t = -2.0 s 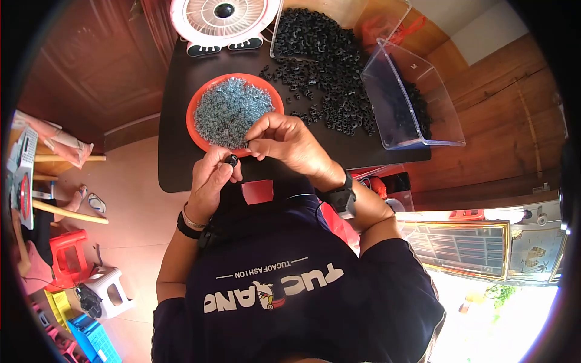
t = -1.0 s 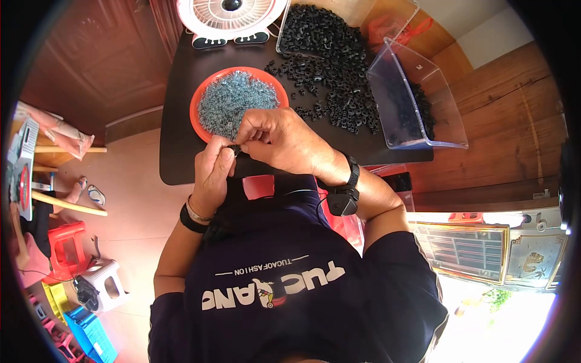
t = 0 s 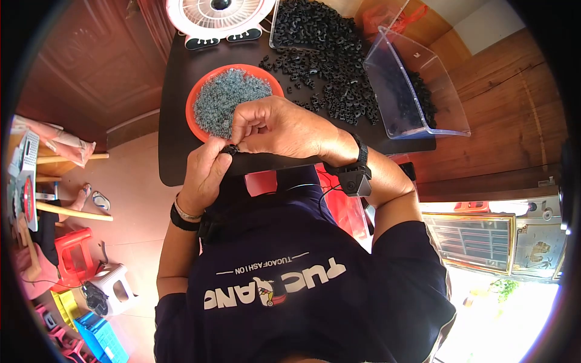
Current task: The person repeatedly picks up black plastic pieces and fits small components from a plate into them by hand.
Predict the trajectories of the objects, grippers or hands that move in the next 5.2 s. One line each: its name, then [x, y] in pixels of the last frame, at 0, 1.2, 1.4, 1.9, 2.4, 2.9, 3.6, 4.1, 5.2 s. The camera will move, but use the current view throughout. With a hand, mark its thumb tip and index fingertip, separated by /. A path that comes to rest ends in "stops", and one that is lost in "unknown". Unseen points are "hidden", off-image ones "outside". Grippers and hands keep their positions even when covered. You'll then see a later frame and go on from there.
black plastic clip piece: [230, 150] [231, 151] [230, 148] hidden hidden hidden [244, 118] [250, 123] hidden
left hand: [228, 154]/[228, 152] [233, 154]/[234, 149] [232, 149]/[234, 147] [224, 122]/[238, 119] [225, 122]/[241, 117] [219, 122]/[231, 110] [236, 120]/[251, 134] [240, 119]/[253, 136] [235, 123]/[247, 129]
right hand: [242, 146]/[239, 144] [245, 142]/[241, 141] [242, 139]/[235, 135] [231, 138]/[218, 116] [237, 137]/[221, 116] [230, 135]/[223, 109] [248, 132]/[247, 110] [246, 134]/[256, 113] [415, 64]/[419, 57]

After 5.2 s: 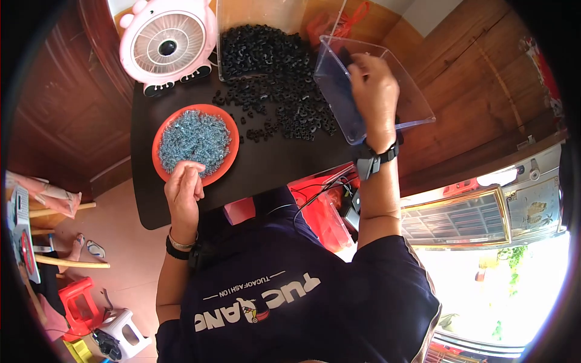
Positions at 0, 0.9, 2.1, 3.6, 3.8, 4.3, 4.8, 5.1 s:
black plastic clip piece: hidden [254, 124] [176, 188] [177, 167] [178, 173] [177, 183] [184, 182] [186, 182]
left hand: [191, 167]/[203, 169] [202, 170]/[213, 173] [175, 194]/[184, 195] [176, 169]/[186, 171] [175, 173]/[189, 174] [173, 187]/[184, 189] [180, 185]/[190, 191] [182, 186]/[192, 191]
right hand: [353, 67]/[357, 59] [257, 129]/[252, 116] [188, 151]/[185, 146] [187, 174]/[179, 162] [197, 180]/[186, 167] [274, 123]/[269, 120] [268, 121]/[263, 117] [265, 116]/[259, 112]

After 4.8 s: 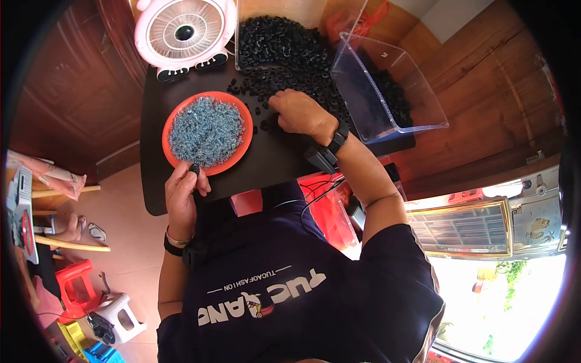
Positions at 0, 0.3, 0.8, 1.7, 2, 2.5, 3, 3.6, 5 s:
black plastic clip piece: [194, 169] [196, 169] [196, 170] [185, 177] [191, 175] [198, 185] [201, 178] hidden [200, 159]
small black plastic piece: hidden hidden hidden [205, 147] [195, 171] [202, 183] hidden hidden hidden
left hand: [190, 171]/[200, 178] [192, 173]/[202, 178] [192, 174]/[204, 180] [182, 181]/[195, 181] [184, 178]/[198, 183] [194, 191]/[204, 185] [199, 180]/[202, 186] [188, 163]/[203, 159] [196, 161]/[212, 171]
right hand: [284, 113]/[279, 109] [281, 108]/[275, 103] [269, 108]/[267, 105] [208, 147]/[205, 146] [199, 170]/[195, 167] [208, 181]/[201, 180] [205, 171]/[199, 170] [198, 175]/[178, 158] [206, 173]/[210, 158]

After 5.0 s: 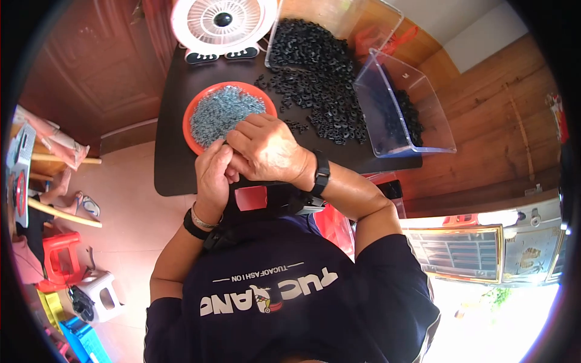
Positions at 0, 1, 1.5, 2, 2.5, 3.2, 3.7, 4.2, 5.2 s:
black plastic clip piece: hidden hidden hidden [251, 124] [222, 153] [195, 152] [199, 152] [198, 154] [229, 153]
left hand: [224, 146]/[236, 158] [218, 149]/[231, 155] [217, 150]/[228, 157] [227, 142]/[242, 148] [217, 150]/[226, 159] [192, 156]/[197, 165] [195, 157]/[200, 164] [195, 157]/[199, 167] [229, 158]/[228, 158]
right hand: [231, 159]/[238, 145] [309, 94]/[306, 89] [300, 92]/[299, 86] [256, 129]/[256, 119] [222, 163]/[222, 145] [225, 103]/[228, 101] [246, 112]/[245, 106] [230, 118]/[233, 112] [233, 143]/[234, 141]

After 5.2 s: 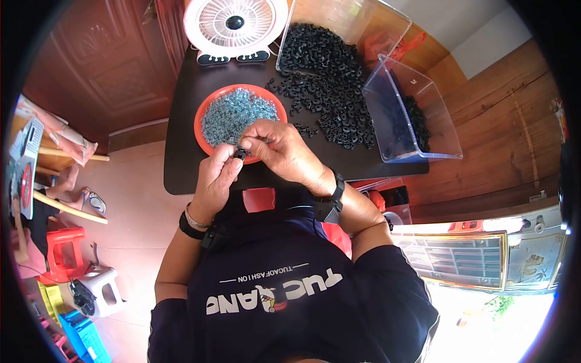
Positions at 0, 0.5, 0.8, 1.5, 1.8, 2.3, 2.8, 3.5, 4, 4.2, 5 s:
black plastic clip piece: [240, 154] [227, 154] [221, 156] [220, 159] [230, 161] [233, 168] [236, 163] [234, 162] [229, 156] [228, 160] [221, 150]
small black plastic piece: hidden hidden hidden [291, 104] [245, 149] [238, 165] [239, 161] [238, 160] [234, 158] [232, 157] hidden
left hand: [240, 158]/[239, 158] [225, 157]/[229, 161] [218, 158]/[222, 164] [217, 162]/[225, 164] [225, 163]/[232, 165] [230, 171]/[233, 174] [236, 166]/[235, 168] [233, 164]/[233, 168] [228, 158]/[233, 154] [228, 161]/[230, 163] [215, 149]/[224, 149]
right hand: [244, 144]/[245, 142] [275, 143]/[268, 133] [303, 110]/[305, 107] [299, 103]/[295, 101] [249, 149]/[245, 146] [245, 166]/[239, 162] [251, 157]/[243, 154] [243, 158]/[237, 154] [238, 151]/[232, 150] [237, 156]/[231, 151] [228, 156]/[219, 144]

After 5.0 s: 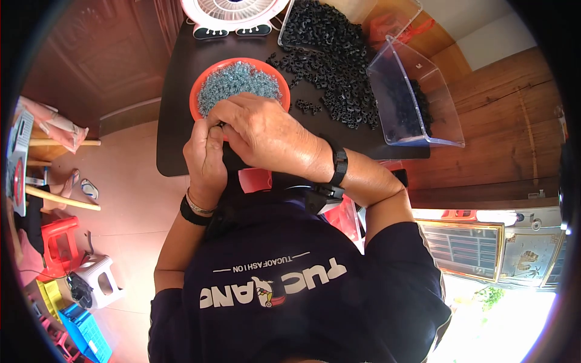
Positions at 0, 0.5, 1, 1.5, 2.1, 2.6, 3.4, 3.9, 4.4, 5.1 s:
black plastic clip piece: [221, 125] [224, 117] [227, 109] [239, 111] [286, 91] hidden hidden hidden hidden hidden
black plastic clip piece: hidden hidden hidden hidden hidden hidden hidden [329, 62] [258, 105] [238, 138]
left hand: [214, 125]/[223, 124] [220, 111]/[235, 112] [217, 109]/[233, 107] [236, 112]/[250, 125] [199, 136]/[213, 114] unknown
right hand: [229, 132]/[220, 119] [229, 129]/[216, 106] [234, 126]/[227, 97] [247, 123]/[243, 98] [288, 97]/[303, 81] unknown

